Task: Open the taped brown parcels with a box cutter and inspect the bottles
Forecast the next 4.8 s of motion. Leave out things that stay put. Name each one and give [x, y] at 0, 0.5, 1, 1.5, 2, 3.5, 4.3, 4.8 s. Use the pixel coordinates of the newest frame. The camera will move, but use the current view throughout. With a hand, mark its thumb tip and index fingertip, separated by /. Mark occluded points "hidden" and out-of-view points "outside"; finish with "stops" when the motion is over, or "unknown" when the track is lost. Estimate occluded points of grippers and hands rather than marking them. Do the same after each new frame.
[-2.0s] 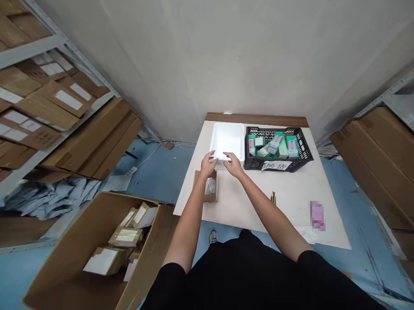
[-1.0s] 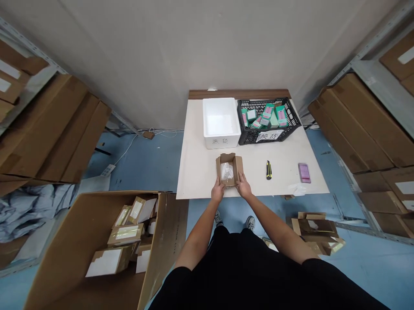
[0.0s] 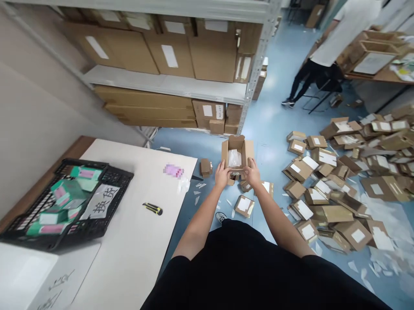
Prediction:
open cardboard box with plastic padding: [237, 156] [233, 169] hidden hidden hidden hidden hidden hidden
taped brown parcel with white label: outside outside outside outside outside outside outside [106, 288]
left hand: [230, 172]/[232, 169] [226, 169]/[225, 161] [152, 219]/[145, 212] outside outside outside outside [127, 288]/[115, 282]
right hand: [245, 172]/[242, 169] [245, 161]/[244, 154] [164, 198]/[155, 192] outside outside outside outside [137, 266]/[127, 265]

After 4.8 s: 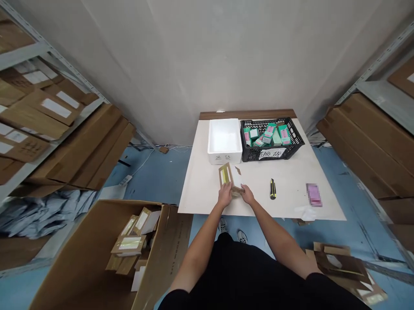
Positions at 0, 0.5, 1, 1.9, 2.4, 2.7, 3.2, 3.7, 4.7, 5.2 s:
taped brown parcel with white label: [228, 178] [235, 179] [248, 182] [249, 183] [248, 182] [247, 182] [249, 181] [251, 182] [239, 182] [239, 182]
black and yellow box cutter: [272, 189] [272, 189] [272, 187] [250, 176] [248, 176] [249, 179] [256, 187] [272, 188] [260, 182] [261, 189]
left hand: [232, 193]/[232, 182] [232, 190]/[233, 174] [245, 194]/[243, 175] [250, 195]/[245, 176] [251, 195]/[245, 176] [250, 195]/[245, 176] [250, 194]/[244, 176] [253, 194]/[244, 177] [246, 190]/[248, 183] [247, 191]/[248, 182]
right hand: [240, 192]/[238, 183] [246, 192]/[244, 180] [274, 185]/[275, 180] [251, 179]/[248, 170] [250, 181]/[248, 172] [250, 187]/[249, 175] [255, 196]/[252, 187] [268, 192]/[273, 183] [260, 181]/[260, 177] [260, 188]/[258, 184]

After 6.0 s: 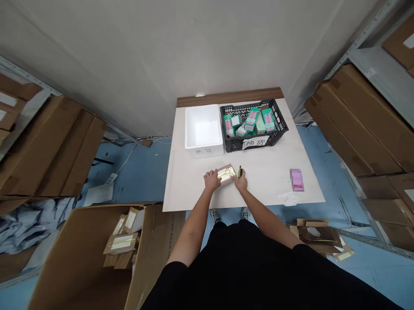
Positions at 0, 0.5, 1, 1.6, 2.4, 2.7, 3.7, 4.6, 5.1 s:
taped brown parcel with white label: [224, 176] [232, 176] [227, 178] [226, 176] [228, 180] [229, 178] [210, 177] [208, 178] [217, 177]
black and yellow box cutter: [240, 172] [245, 166] [244, 164] [247, 181] [247, 178] [247, 171] [224, 173] [216, 175] [219, 170]
left hand: [220, 178]/[216, 170] [226, 185]/[234, 174] [235, 187]/[230, 174] [235, 184]/[228, 173] [237, 185]/[229, 176] [228, 188]/[226, 179] [205, 186]/[206, 181] [212, 188]/[206, 169] [217, 188]/[215, 170]
right hand: [231, 176]/[242, 169] [238, 170]/[247, 162] [238, 172]/[246, 161] [246, 180]/[246, 174] [243, 181]/[250, 174] [239, 174]/[249, 168] [219, 174]/[222, 179] [214, 177]/[216, 179] [218, 172]/[219, 165]

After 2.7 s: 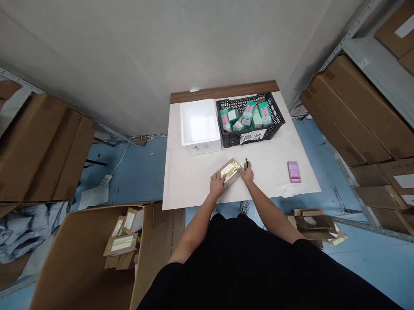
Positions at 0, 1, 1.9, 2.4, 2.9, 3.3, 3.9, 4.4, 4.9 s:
taped brown parcel with white label: [228, 173] [209, 173] [207, 174] [216, 172] [216, 173] [216, 172] [219, 170] [227, 171] [227, 168]
black and yellow box cutter: [246, 165] [223, 168] [215, 170] [218, 165] [216, 167] [219, 172] [236, 184] [246, 165] [247, 166]
left hand: [228, 183]/[225, 174] [205, 182]/[205, 177] [212, 184]/[205, 165] [217, 183]/[213, 166] [217, 183]/[214, 166] [218, 182]/[214, 166] [220, 181]/[212, 164] [233, 181]/[222, 171] [230, 175]/[228, 167]
right hand: [238, 169]/[248, 163] [218, 170]/[221, 174] [213, 173]/[216, 174] [217, 168]/[218, 160] [214, 168]/[215, 161] [216, 178]/[217, 171] [236, 189]/[237, 182] [239, 170]/[246, 164] [246, 164]/[247, 161]

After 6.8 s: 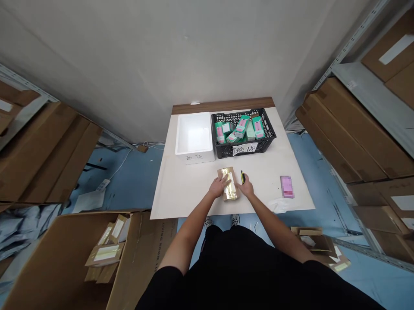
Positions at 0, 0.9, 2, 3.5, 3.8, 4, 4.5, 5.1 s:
taped brown parcel with white label: [228, 183] [221, 181] [221, 180] [209, 185] stops
black and yellow box cutter: [243, 177] [243, 181] [255, 190] [260, 190] stops
left hand: [222, 191]/[230, 182] [227, 189]/[225, 179] [226, 189]/[224, 179] [202, 182]/[203, 187] [196, 182]/[198, 181] [195, 183]/[194, 174] [203, 193]/[206, 192] [201, 200]/[203, 200]
right hand: [234, 182]/[243, 174] [240, 180]/[243, 175] [255, 190]/[256, 193] [208, 183]/[219, 173] unknown

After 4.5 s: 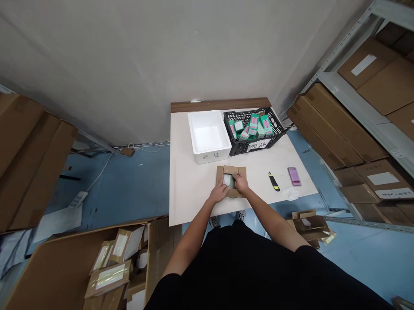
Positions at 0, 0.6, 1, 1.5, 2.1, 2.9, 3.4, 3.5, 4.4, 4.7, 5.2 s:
taped brown parcel with white label: [231, 182] [228, 179] [217, 181] [217, 182] [221, 182] [219, 180] [205, 182] stops
green and pink product carton: [229, 181] [229, 181] [216, 183] [216, 182] [219, 183] [218, 178] [233, 174] [236, 175] [246, 182] [246, 172] [247, 172]
left hand: [228, 189]/[228, 189] [224, 197]/[225, 197] [214, 198]/[216, 198] [215, 199]/[217, 197] [215, 197]/[218, 193] [215, 196]/[218, 190] [201, 197]/[203, 196] [199, 198]/[201, 197] [242, 186]/[240, 184] [241, 172]/[235, 170] [237, 171]/[230, 166]
right hand: [237, 182]/[231, 177] [234, 176]/[229, 167] [218, 190]/[217, 181] [216, 192]/[218, 175] [222, 190]/[216, 175] [215, 187]/[217, 169] [229, 179]/[232, 161] [232, 179]/[234, 162] unknown

